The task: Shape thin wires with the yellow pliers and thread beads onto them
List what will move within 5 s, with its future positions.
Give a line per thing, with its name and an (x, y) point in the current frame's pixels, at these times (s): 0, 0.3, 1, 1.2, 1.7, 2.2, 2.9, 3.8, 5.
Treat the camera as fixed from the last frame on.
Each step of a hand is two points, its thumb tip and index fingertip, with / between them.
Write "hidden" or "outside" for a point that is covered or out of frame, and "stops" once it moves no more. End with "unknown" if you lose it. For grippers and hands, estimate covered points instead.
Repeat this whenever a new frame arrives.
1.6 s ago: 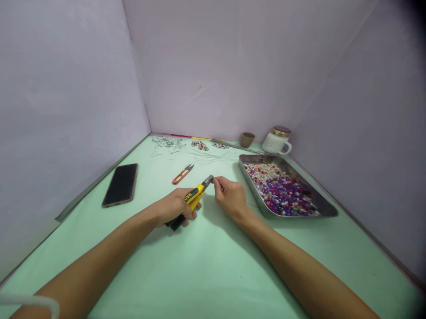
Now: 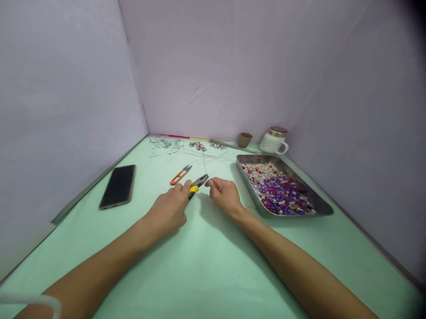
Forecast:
yellow and black pliers: (191, 192) (193, 201) (192, 194) (192, 195) (192, 194) (191, 197) (190, 195) stops
left hand: (176, 211)/(192, 187) (188, 220)/(203, 205) (176, 206)/(192, 184) (184, 210)/(199, 200) (183, 208)/(199, 193) (187, 213)/(201, 204) (178, 207)/(193, 187) (176, 205)/(191, 183) (185, 211)/(200, 197)

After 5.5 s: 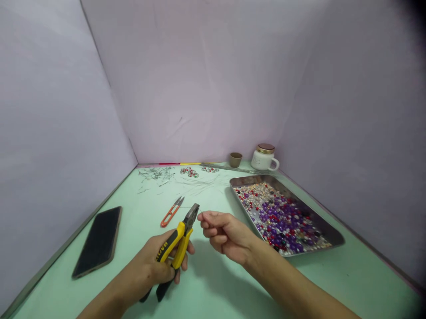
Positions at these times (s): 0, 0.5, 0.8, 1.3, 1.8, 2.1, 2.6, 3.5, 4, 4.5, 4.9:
yellow and black pliers: (176, 244) (178, 246) (178, 246) (179, 247) (180, 248) (181, 249) (181, 249) (181, 248) (183, 241) (181, 252) (180, 239)
left hand: (171, 276)/(190, 249) (169, 277)/(189, 256) (170, 276)/(186, 258) (174, 275)/(187, 259) (170, 281)/(190, 258) (172, 279)/(190, 258) (171, 284)/(191, 259) (169, 281)/(187, 262) (167, 271)/(183, 231) (170, 282)/(194, 248) (162, 265)/(180, 229)
right hand: (202, 219)/(203, 218) (199, 214)/(203, 219) (198, 219)/(200, 226) (204, 224)/(203, 231) (204, 222)/(202, 228) (204, 221)/(202, 229) (203, 222)/(203, 230) (203, 222)/(202, 231) (200, 223)/(198, 231) (206, 220)/(204, 230) (202, 217)/(203, 229)

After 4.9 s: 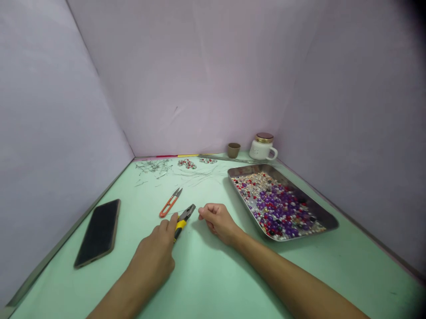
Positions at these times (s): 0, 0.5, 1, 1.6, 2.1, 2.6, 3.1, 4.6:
yellow and black pliers: (178, 229) (177, 242) (177, 227) (172, 229) (171, 233) (171, 228) (170, 237) (175, 225)
left hand: (160, 253)/(178, 219) (168, 269)/(190, 237) (162, 249)/(179, 216) (167, 254)/(184, 234) (168, 259)/(184, 242) (165, 250)/(182, 228) (166, 261)/(184, 239) (160, 247)/(174, 212)

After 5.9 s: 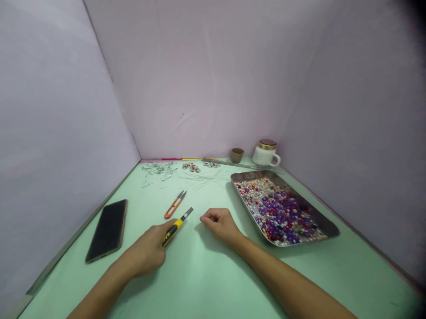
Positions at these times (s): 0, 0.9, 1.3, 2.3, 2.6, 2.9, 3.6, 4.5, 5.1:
yellow and black pliers: (173, 230) (173, 236) (174, 236) (174, 237) (174, 239) (174, 238) (174, 238) (174, 238) (178, 238)
long thin wire: (200, 218) (201, 218) (201, 217) (199, 218) (211, 219) (212, 221) (210, 221) (210, 220) (200, 218)
left hand: (163, 250)/(181, 235) (170, 259)/(183, 243) (171, 259)/(187, 236) (172, 257)/(183, 245) (171, 257)/(180, 246) (171, 256)/(179, 245) (171, 256)/(179, 246) (170, 259)/(181, 248) (172, 261)/(182, 248)
right hand: (201, 219)/(203, 225) (201, 218)/(203, 225) (202, 218)/(203, 225) (201, 220)/(200, 222) (214, 218)/(210, 221) (214, 222)/(210, 224) (213, 223)/(208, 223) (212, 223)/(209, 226) (200, 219)/(200, 224)

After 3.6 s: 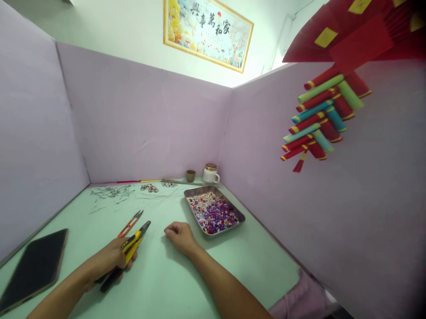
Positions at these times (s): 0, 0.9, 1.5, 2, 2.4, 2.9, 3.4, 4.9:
long thin wire: (165, 230) (164, 230) (155, 228) (158, 226) (162, 220) (158, 218) stops
left hand: (126, 263)/(135, 254) (125, 266)/(136, 255) (127, 268)/(138, 255) (129, 268)/(142, 254) (124, 269)/(138, 255) (124, 267)/(147, 244) (123, 267)/(143, 249) (125, 265)/(144, 247)
right hand: (167, 232)/(163, 233) (166, 231)/(164, 235) (155, 228)/(156, 234) (159, 225)/(158, 229) (163, 218)/(161, 221) (159, 219)/(158, 224) stops

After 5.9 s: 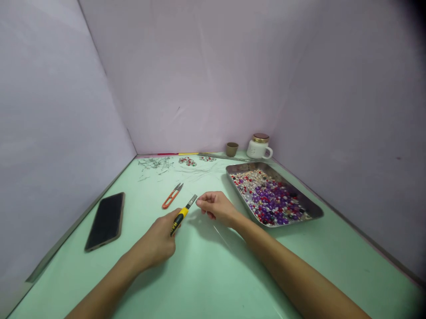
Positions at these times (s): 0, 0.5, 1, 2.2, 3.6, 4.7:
left hand: (172, 238)/(184, 230) (170, 240)/(185, 229) (169, 246)/(183, 232) (171, 245)/(186, 231) (170, 246)/(186, 233) (166, 237)/(182, 217)
right hand: (197, 203)/(199, 206) (199, 201)/(199, 208) (199, 202)/(200, 207) (204, 201)/(207, 204) (201, 201)/(205, 205) (198, 203)/(205, 207)

